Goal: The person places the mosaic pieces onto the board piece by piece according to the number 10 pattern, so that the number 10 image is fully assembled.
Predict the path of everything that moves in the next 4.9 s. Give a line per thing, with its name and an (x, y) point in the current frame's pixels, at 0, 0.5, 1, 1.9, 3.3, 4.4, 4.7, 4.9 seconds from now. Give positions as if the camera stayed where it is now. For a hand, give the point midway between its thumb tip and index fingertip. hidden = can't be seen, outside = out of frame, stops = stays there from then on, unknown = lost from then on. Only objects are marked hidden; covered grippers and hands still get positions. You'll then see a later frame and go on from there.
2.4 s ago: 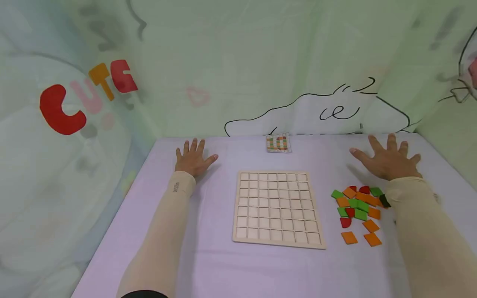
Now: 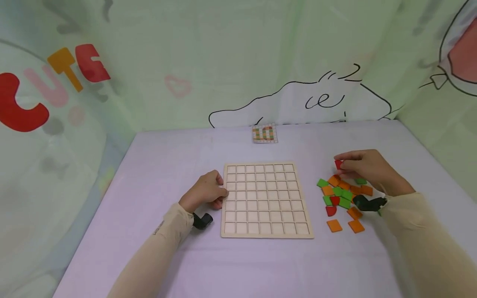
red quarter-circle tile: (339, 165) (322, 158) (301, 167) (283, 174) (280, 176) stops
right hand: (348, 160) (331, 154) (309, 162) (292, 171) (289, 173) (334, 169) (343, 179) (342, 182)

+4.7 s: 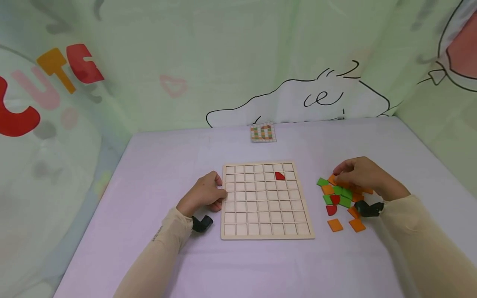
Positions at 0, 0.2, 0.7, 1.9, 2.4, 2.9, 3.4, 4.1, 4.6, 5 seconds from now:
orange square tile: (333, 180) (332, 180) (330, 181) (310, 170) (289, 168) (276, 172) (272, 174) stops
right hand: (343, 177) (342, 180) (341, 183) (320, 166) (300, 164) (287, 168) (284, 170) (282, 171) (283, 169) (318, 160)

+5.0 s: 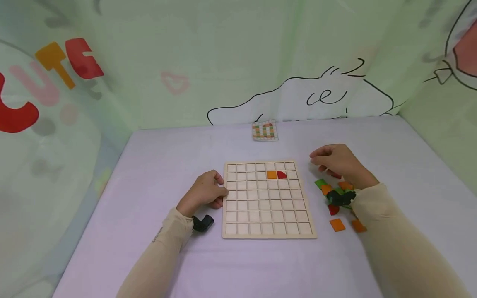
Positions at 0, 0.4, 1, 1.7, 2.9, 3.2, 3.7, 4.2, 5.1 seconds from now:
red quarter-circle tile: (336, 175) (336, 175) hidden hidden (300, 168) (282, 169) (268, 172) (263, 174) (262, 176)
right hand: (321, 159) (347, 171) (347, 176) (342, 175) (309, 163) (294, 164) (279, 167) (275, 168) (274, 169)

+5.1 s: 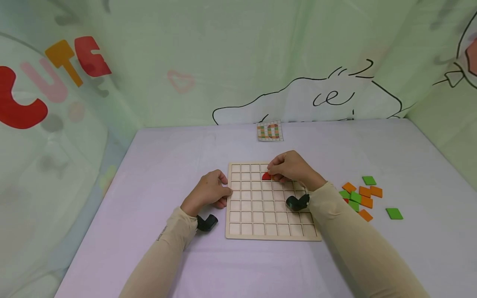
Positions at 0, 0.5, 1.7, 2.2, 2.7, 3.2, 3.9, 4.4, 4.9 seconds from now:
green square tile: hidden hidden (322, 184) (313, 178) (297, 181) (290, 183) stops
right hand: (279, 171) (295, 166) (332, 184) (322, 174) (309, 177) (302, 179) (300, 180) (300, 180) (313, 174)

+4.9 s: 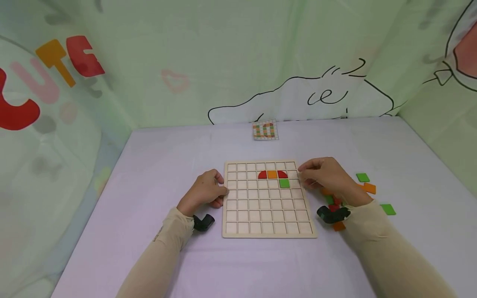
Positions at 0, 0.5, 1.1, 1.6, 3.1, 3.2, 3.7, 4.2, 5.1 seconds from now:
green square tile: (363, 177) (363, 177) (363, 177) (361, 178) (279, 174) (275, 175) (265, 180) stops
right hand: (309, 172) (353, 162) (373, 173) (372, 178) (291, 170) (288, 171) (279, 176) (276, 178) (289, 172)

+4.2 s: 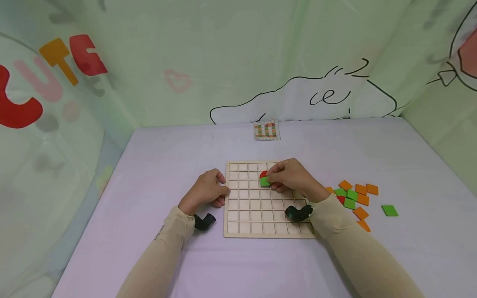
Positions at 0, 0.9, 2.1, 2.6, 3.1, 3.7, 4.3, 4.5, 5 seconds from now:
orange square tile: hidden hidden (323, 191) (320, 190) (312, 188) (295, 191) (289, 192) stops
right hand: (277, 179) (290, 172) (338, 192) (332, 190) (323, 183) (307, 186) (301, 187) stops

